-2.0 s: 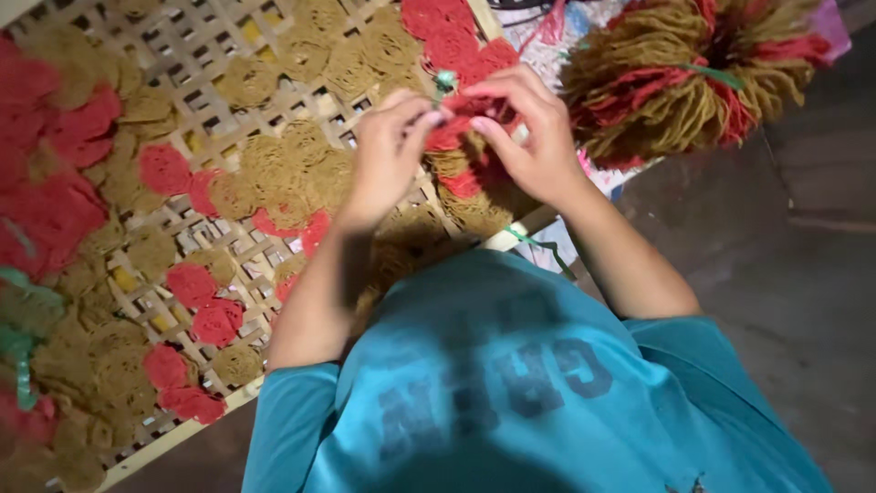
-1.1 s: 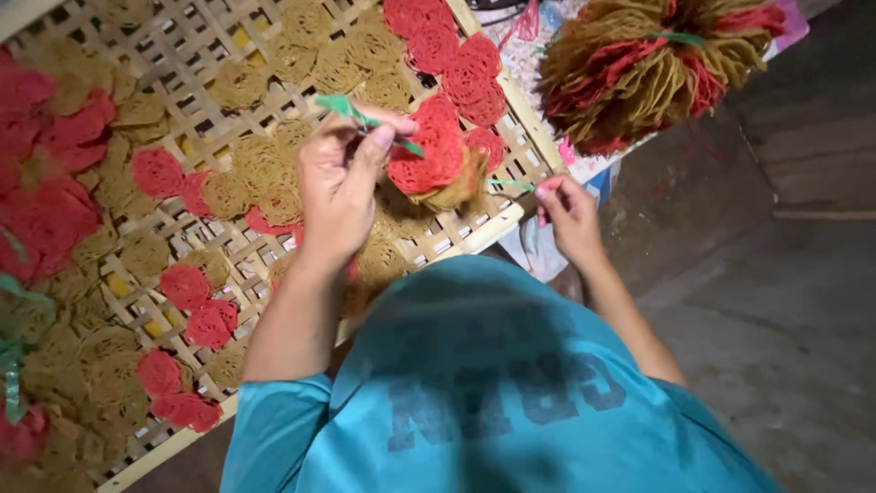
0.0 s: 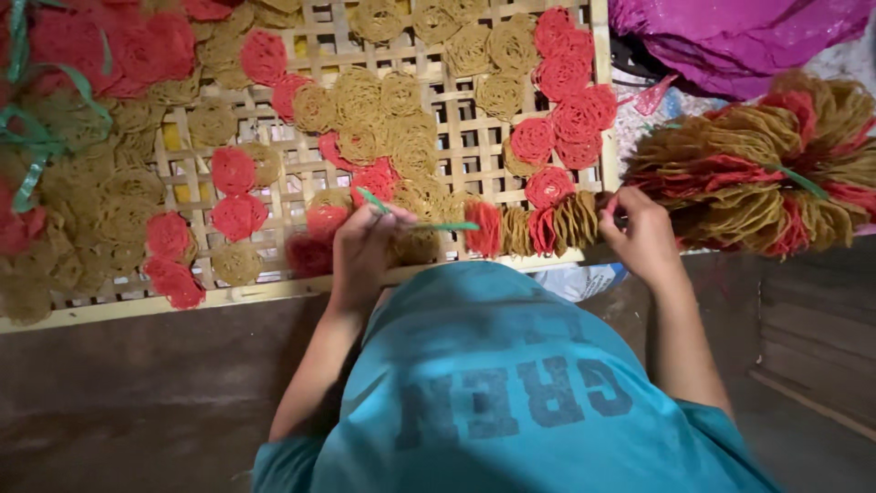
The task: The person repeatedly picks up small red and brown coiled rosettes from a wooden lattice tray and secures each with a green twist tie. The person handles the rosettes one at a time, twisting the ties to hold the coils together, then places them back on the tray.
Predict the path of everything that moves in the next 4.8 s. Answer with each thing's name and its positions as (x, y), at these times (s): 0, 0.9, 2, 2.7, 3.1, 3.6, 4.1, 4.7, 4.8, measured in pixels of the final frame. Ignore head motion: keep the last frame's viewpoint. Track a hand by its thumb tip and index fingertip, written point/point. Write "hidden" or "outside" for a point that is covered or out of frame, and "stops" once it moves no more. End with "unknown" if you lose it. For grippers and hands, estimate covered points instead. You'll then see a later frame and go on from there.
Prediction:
green tie strung with rosettes: (534, 227) (557, 230) (572, 233) (564, 225) (563, 226) (566, 223) stops
brown coiled rosette: (313, 108) (313, 108) (362, 105) (443, 171) (441, 173) (445, 172) (446, 170) (449, 160) (449, 161)
left hand: (389, 215)/(405, 218) (458, 222)/(453, 195) (370, 126)/(373, 113) (432, 193)/(429, 206) (438, 195)/(437, 206) (436, 192)/(436, 196) (435, 187)/(447, 183) (447, 189)/(446, 165) (448, 189)/(447, 164)
right hand: (602, 215)/(611, 211) (467, 211)/(467, 214) (472, 195)/(475, 191) (460, 198)/(463, 192) (456, 201)/(462, 194) (462, 195)/(462, 182) (476, 202)/(465, 180) (470, 195)/(474, 186) (469, 195)/(475, 187)

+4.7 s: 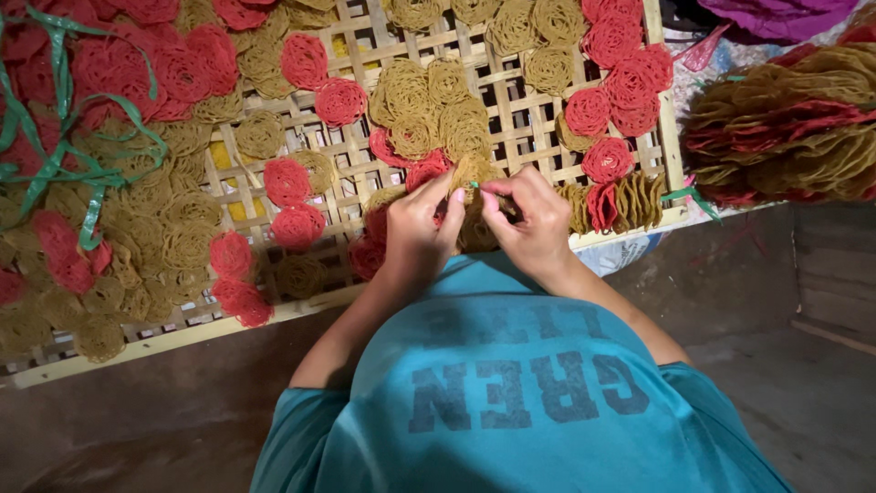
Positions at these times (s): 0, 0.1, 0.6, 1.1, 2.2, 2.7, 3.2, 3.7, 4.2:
green tie strung with rosettes: (589, 205) (589, 206) (592, 208) (585, 203) (594, 210) (590, 207) (593, 203) (557, 208) (567, 205)
brown coiled rosette: (472, 175) (472, 176) (479, 178) (505, 194) hidden hidden hidden hidden hidden
brown coiled rosette: hidden hidden hidden hidden (477, 191) (481, 191) (490, 210) (516, 209) hidden
left hand: (461, 192)/(456, 166) (462, 191)/(457, 165) (456, 202)/(469, 172) (488, 183)/(491, 178) (456, 195)/(457, 168) (470, 203)/(467, 169) (479, 205)/(486, 190) (491, 184)/(491, 179) (450, 184)/(451, 161)
right hand: (485, 194)/(488, 185) (484, 194)/(489, 185) (489, 190)/(493, 183) (523, 196)/(522, 181) (512, 208)/(511, 201) (497, 199)/(506, 185) (508, 202)/(506, 192) (547, 220)/(539, 185) (566, 179)/(567, 177)

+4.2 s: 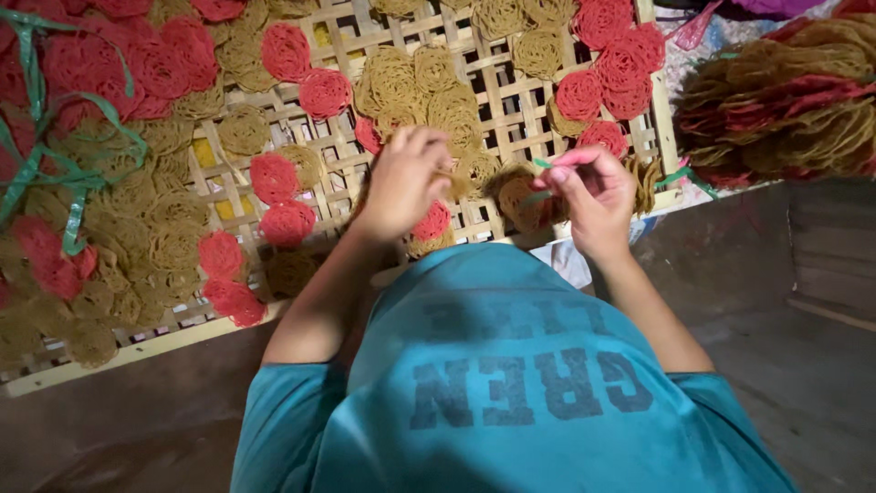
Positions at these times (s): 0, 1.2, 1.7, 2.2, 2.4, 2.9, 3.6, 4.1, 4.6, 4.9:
green tie strung with rosettes: (561, 196) (583, 195) (586, 193) (569, 197) (569, 203) (591, 203) (590, 202) (600, 199) stops
brown coiled rosette: (449, 181) (471, 175) (490, 193) (515, 203) (516, 205) hidden hidden hidden hidden hidden
brown coiled rosette: hidden hidden hidden hidden (474, 170) (468, 171) (492, 175) (502, 202) hidden hidden
brown coiled rosette: hidden hidden hidden hidden hidden (515, 145) (515, 145) (500, 157) (489, 166) (476, 174)
left hand: (444, 177)/(444, 154) (454, 188)/(462, 152) (467, 178)/(475, 170) (509, 171)/(523, 142) (470, 185)/(483, 137) (459, 166)/(469, 142) (478, 182)/(491, 160) (490, 178)/(495, 170) (494, 176)/(493, 156) (483, 175)/(489, 162)
right hand: (560, 169)/(561, 167) (481, 182)/(490, 179) (508, 183)/(502, 167) (544, 178)/(536, 178) (546, 183)/(542, 185) (497, 191)/(497, 182) (493, 181)/(507, 172) (529, 202)/(522, 177) (526, 182)/(533, 168) (521, 197)/(524, 182)

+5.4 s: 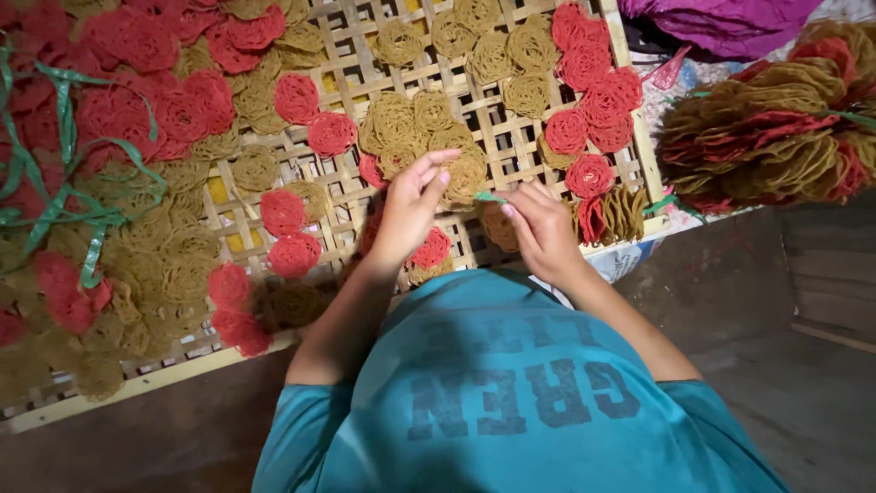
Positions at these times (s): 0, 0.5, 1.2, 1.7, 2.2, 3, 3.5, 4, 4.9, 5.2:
green tie strung with rosettes: (584, 219) (584, 220) (583, 219) (585, 217) (590, 213) (565, 212) (584, 214) (583, 218) (571, 208) (569, 202)
brown coiled rosette: (461, 175) (463, 173) (471, 189) (494, 191) (493, 205) hidden hidden hidden hidden hidden
brown coiled rosette: hidden hidden hidden hidden hidden (465, 155) (469, 146) (472, 146) (509, 173) (513, 176)
left hand: (448, 173)/(460, 152) (455, 180)/(465, 154) (456, 198)/(480, 167) (477, 194)/(487, 183) (476, 188)/(485, 183) (471, 162)/(474, 115) (450, 143)/(457, 124) (465, 169)/(480, 139) (493, 112)/(507, 102) (443, 119)/(464, 82)
right hand: (507, 206)/(498, 200) (488, 197)/(500, 205) (482, 196)/(491, 197) (499, 195)/(515, 164) (521, 210)/(521, 201) (538, 178)/(531, 180) (502, 169)/(505, 164) (492, 165)/(497, 161) (510, 154)/(506, 132) (523, 125)/(509, 129)

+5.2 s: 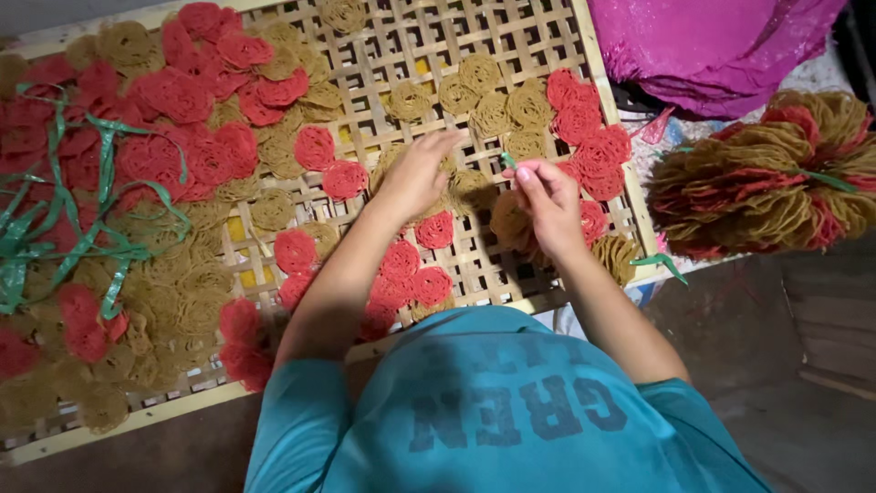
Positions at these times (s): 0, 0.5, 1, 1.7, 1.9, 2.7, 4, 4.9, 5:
brown coiled rosette: (441, 162) (448, 170) (473, 174) (472, 183) (472, 190) (476, 207) hidden hidden hidden
brown coiled rosette: hidden hidden hidden hidden hidden hidden (435, 196) (461, 196) (460, 200)
left hand: (448, 167)/(466, 135) (430, 177)/(430, 163) (457, 188)/(461, 159) (453, 192)/(472, 172) (462, 192)/(471, 186) (469, 200)/(470, 199) (416, 199)/(429, 178) (449, 208)/(452, 200) (451, 207)/(451, 199)
right hand: (519, 172)/(507, 175) (488, 183)/(489, 177) (478, 188)/(480, 181) (474, 190)/(487, 185) (475, 198)/(490, 168) (496, 209)/(490, 197) (453, 211)/(455, 204) (466, 204)/(469, 198) (472, 205)/(470, 196)

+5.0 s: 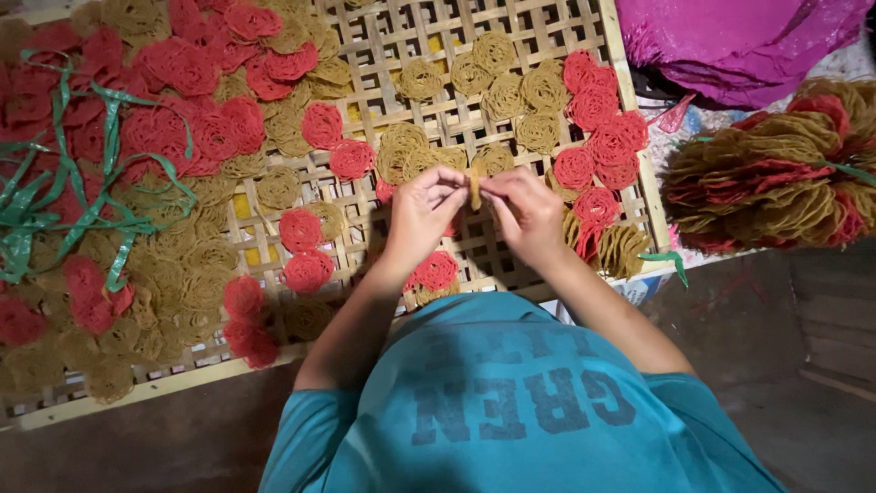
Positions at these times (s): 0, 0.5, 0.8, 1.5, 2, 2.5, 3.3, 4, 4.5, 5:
green tie strung with rosettes: (582, 236) (584, 234) (573, 234) (562, 230) (561, 224) (585, 240) stops
brown coiled rosette: (475, 186) (487, 184) (506, 218) (512, 211) (515, 208) hidden hidden hidden hidden hidden
brown coiled rosette: (404, 157) (404, 157) (404, 157) (414, 186) (387, 218) stops
red coiled rosette: (452, 222) (452, 222) (452, 222) (452, 222) (448, 215) (453, 187) (468, 182) stops
left hand: (465, 194)/(466, 185) (474, 194)/(473, 189) (466, 175)/(464, 174) (435, 213)/(424, 179) (458, 243)/(446, 195) (439, 189)/(439, 175) (466, 204)/(461, 188) (457, 192)/(455, 178) (465, 195)/(461, 179) (471, 203)/(468, 184)
right hand: (488, 192)/(487, 183) (496, 195)/(494, 168) (528, 195)/(514, 180) (542, 178)/(535, 168) (540, 169)/(537, 160) (493, 198)/(495, 195) (479, 198)/(485, 193) (483, 197)/(484, 191) (484, 191)/(487, 185) (486, 189)/(496, 176)

